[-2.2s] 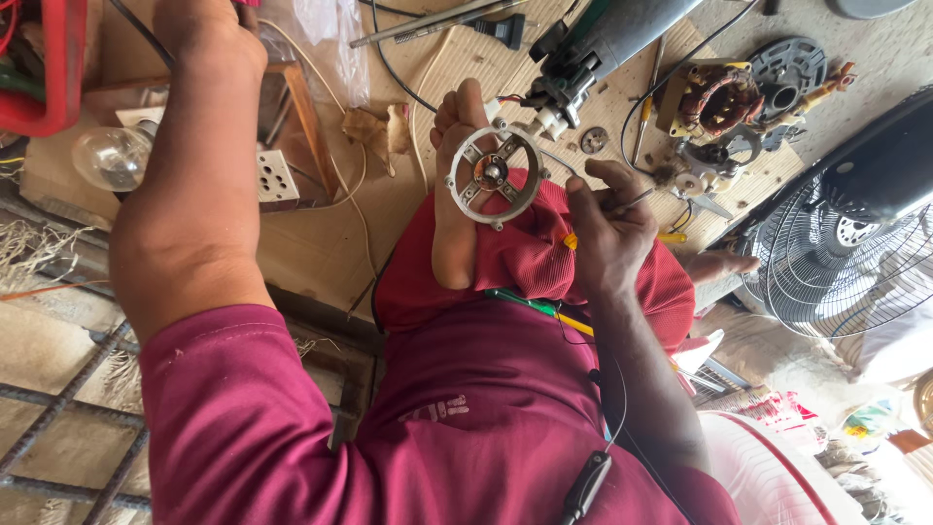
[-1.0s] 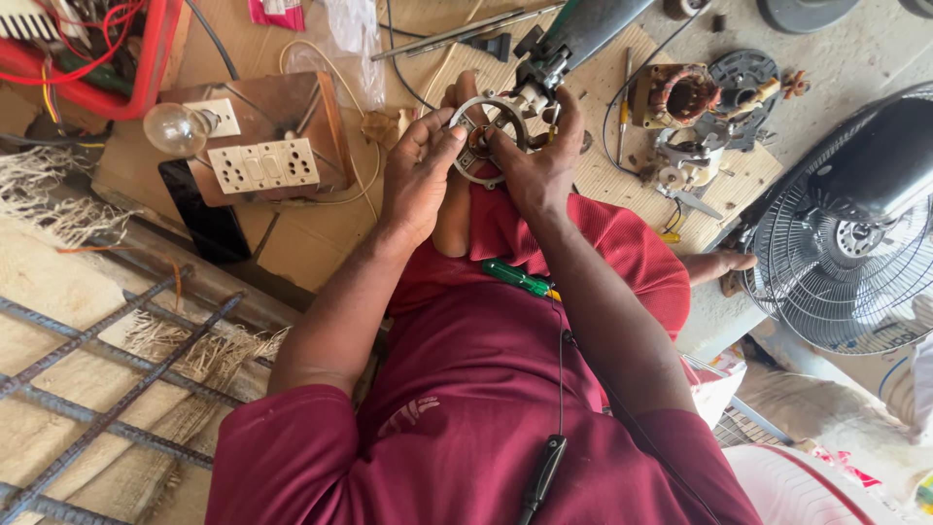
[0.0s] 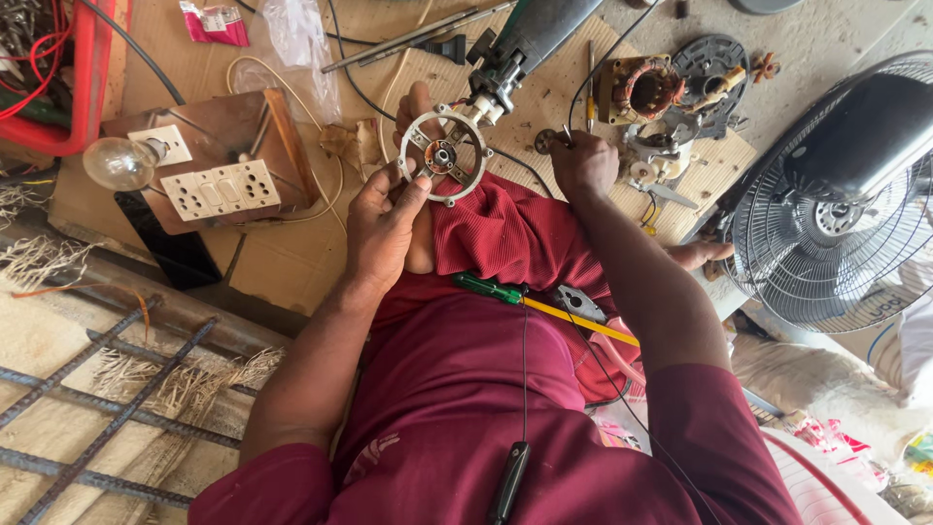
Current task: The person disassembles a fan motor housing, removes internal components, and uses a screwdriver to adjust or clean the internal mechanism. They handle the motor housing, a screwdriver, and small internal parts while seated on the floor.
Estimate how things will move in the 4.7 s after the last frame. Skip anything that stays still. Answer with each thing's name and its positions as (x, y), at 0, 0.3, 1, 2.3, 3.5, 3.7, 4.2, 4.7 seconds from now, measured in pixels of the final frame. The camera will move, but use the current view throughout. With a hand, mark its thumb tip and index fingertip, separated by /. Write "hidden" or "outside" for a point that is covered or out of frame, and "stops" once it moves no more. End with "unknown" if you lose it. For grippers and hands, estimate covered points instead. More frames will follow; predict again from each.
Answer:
small yellow-handled screwdriver: (570, 141) (605, 164) (563, 135) (568, 204) (576, 183) (585, 170) (549, 163) hidden
small round metal retainer plate: (545, 141) (545, 141) (551, 141) (522, 215) (527, 161) (536, 164) (492, 163) (453, 161)
left hand: (422, 181)/(419, 159) (421, 178)/(419, 157) (416, 181)/(418, 163) (511, 200)/(518, 198) (447, 139)/(414, 99) (450, 139)/(424, 105) (439, 128)/(426, 111) (431, 132)/(440, 126)
right hand: (553, 142)/(560, 137) (587, 173)/(586, 163) (549, 148)/(557, 131) (522, 229)/(530, 178) (521, 175)/(543, 141) (521, 177)/(542, 142) (490, 177)/(506, 135) (455, 175)/(457, 129)

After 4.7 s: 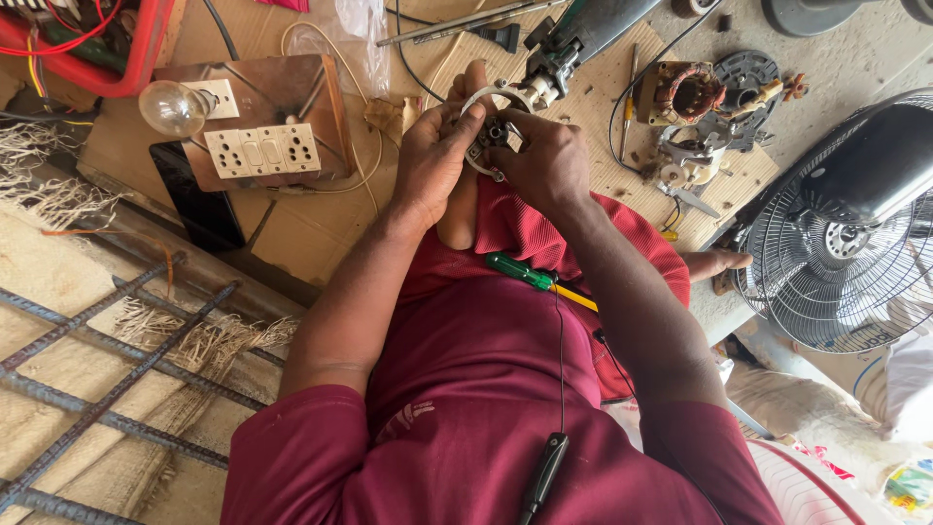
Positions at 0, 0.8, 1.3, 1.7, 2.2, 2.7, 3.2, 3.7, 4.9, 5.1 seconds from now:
round silver motor end housing: (496, 131) (495, 131) (494, 129) (508, 124) (509, 124) (524, 129) (534, 156) (533, 157) (542, 150) (542, 155)
small yellow-handled screwdriver: hidden hidden hidden hidden (586, 117) (646, 130) (574, 147) (559, 145) hidden hidden
small round metal retainer plate: (499, 131) (498, 131) (500, 135) (508, 128) (508, 126) (524, 131) (534, 159) (532, 159) hidden hidden
left hand: (476, 109)/(482, 108) (478, 113)/(477, 111) (482, 114)/(485, 107) (488, 114)/(494, 107) (490, 136)/(488, 122) (495, 139)/(505, 142) (524, 169)/(521, 173) (524, 172)/(513, 173) (532, 173)/(528, 164) (531, 175)/(528, 162)
right hand: (491, 156)/(497, 113) (488, 152)/(503, 115) (493, 153)/(509, 115) (629, 136)/(635, 130) (567, 122)/(574, 122) (606, 115)/(603, 103) (548, 150)/(543, 139) (540, 150)/(541, 140) (548, 147)/(553, 142) (544, 148)/(551, 144)

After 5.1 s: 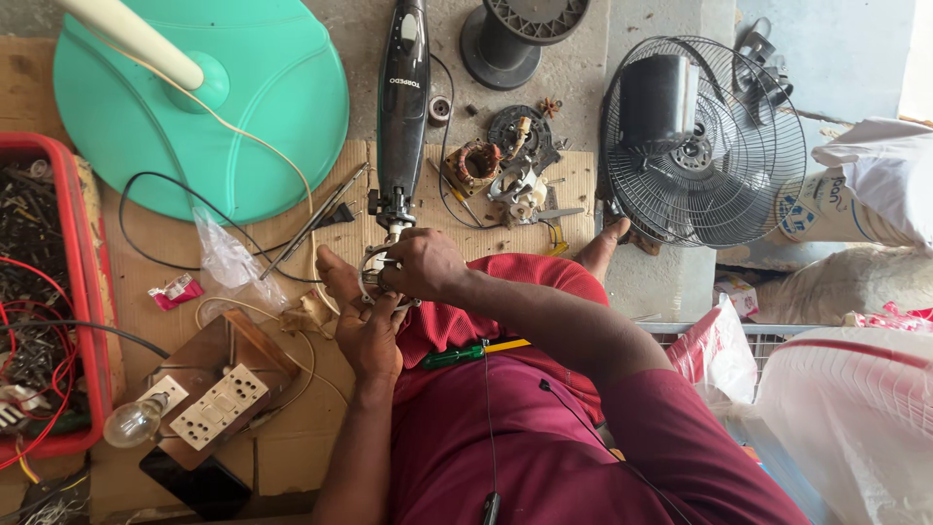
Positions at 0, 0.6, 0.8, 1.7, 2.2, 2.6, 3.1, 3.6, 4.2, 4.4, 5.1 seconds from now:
round silver motor end housing: (388, 277) (389, 275) (387, 276) (391, 278) (389, 278) (392, 278) (390, 275) (376, 286) (381, 286) (377, 287) (374, 290)
small yellow-handled screwdriver: hidden hidden hidden hidden hidden hidden hidden hidden (437, 201) (434, 207) (383, 279)
left hand: (391, 294)/(383, 287) (389, 295)/(381, 284) (387, 293)/(380, 286) (391, 294)/(384, 283) (391, 295)/(384, 288) (394, 291)/(388, 285) (390, 289)/(378, 270) (374, 305)/(348, 286) (377, 308)/(369, 304) (374, 307)/(367, 304) (365, 312)/(368, 310)
right hand: (386, 272)/(393, 264) (384, 270)/(389, 258) (383, 272)/(392, 263) (387, 269)/(392, 258) (387, 272)/(392, 261) (388, 272)/(394, 260) (384, 268)/(390, 256) (429, 207)/(428, 205) (430, 210)/(434, 206) (428, 211)/(426, 201) (375, 289)/(364, 287)

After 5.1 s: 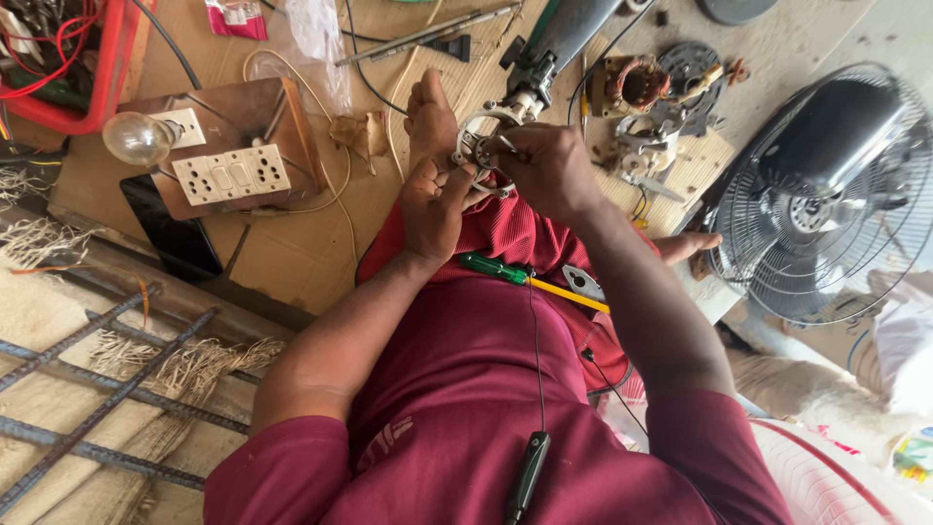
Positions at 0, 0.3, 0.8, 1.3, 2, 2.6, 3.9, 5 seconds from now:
round silver motor end housing: (490, 152) (491, 155) (492, 156) (492, 154) (497, 154) (501, 155) (504, 160) (509, 162)
small yellow-handled screwdriver: (513, 149) (506, 154) (503, 156) (496, 156) (505, 167) (511, 155) (585, 116) (590, 120)
small round metal retainer plate: (485, 152) hidden hidden hidden hidden hidden (504, 160) (509, 162)
right hand: (499, 153)/(490, 143) (495, 164)/(483, 150) (491, 164)/(486, 152) (484, 163)/(493, 161) (487, 176)/(495, 157) (492, 166)/(505, 161) (591, 122)/(592, 101) (589, 126)/(594, 115)

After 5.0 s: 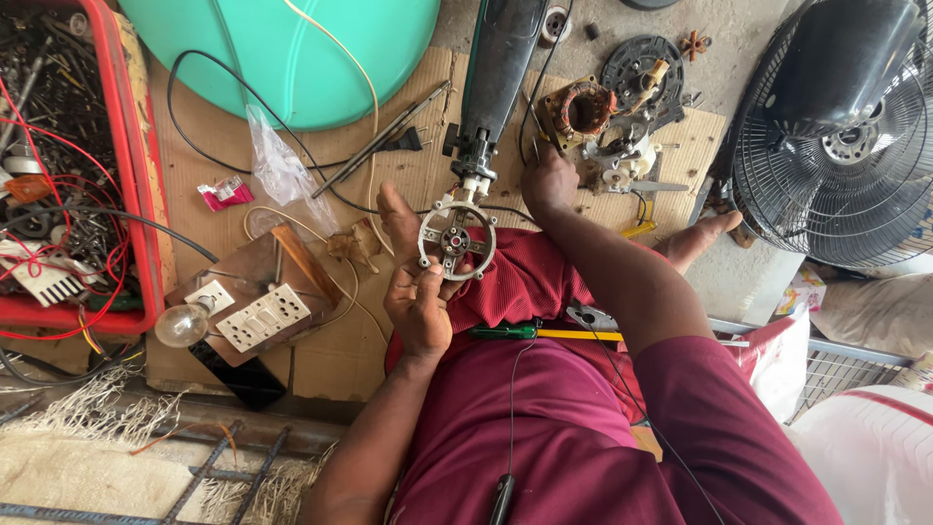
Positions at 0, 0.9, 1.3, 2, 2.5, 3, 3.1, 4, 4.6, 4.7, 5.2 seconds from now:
small yellow-handled screwdriver: (535, 153) (540, 172) (544, 184) (472, 237) (467, 239) (466, 240) (467, 239) (481, 234) (477, 239) (479, 236) (479, 226)
right hand: (535, 160)/(538, 146) (533, 164)/(540, 153) (516, 190)/(511, 189) (467, 249)/(458, 246) (463, 248)/(456, 241) (452, 247)/(475, 248) (450, 250)/(470, 247) (465, 248)/(468, 237) (459, 251)/(464, 238) (458, 250)/(469, 239) (467, 240)/(473, 231)

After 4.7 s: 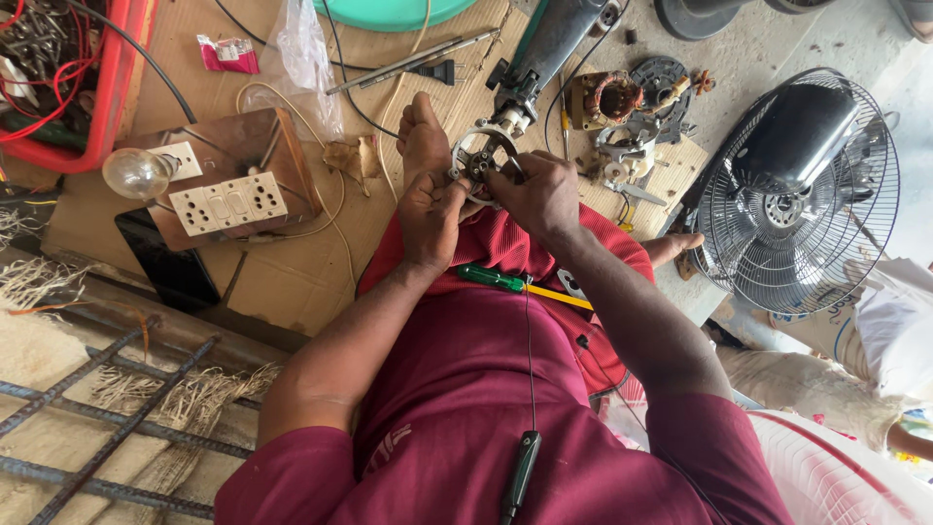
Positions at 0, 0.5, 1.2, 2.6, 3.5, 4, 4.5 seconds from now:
round silver motor end housing: (484, 163) (484, 162) (493, 173) (467, 171) (483, 162) stops
small yellow-handled screwdriver: (519, 171) (519, 163) (569, 173) stops
long screwdriver with green handle and yellow shaft: (529, 287) (529, 287) (529, 287) (657, 192) (664, 129) (653, 127) (639, 131)
left hand: (462, 181)/(461, 182) (462, 180)/(461, 181) (491, 162)/(472, 140) (472, 145)/(469, 128) (500, 153)/(482, 139) (499, 156)/(483, 146) (495, 157)/(482, 149)
right hand: (494, 178)/(506, 172) (503, 172)/(509, 167) (529, 280)/(518, 272) (697, 265)/(692, 215) (757, 160)/(761, 125) (756, 145)/(754, 123) (780, 137)/(768, 131)

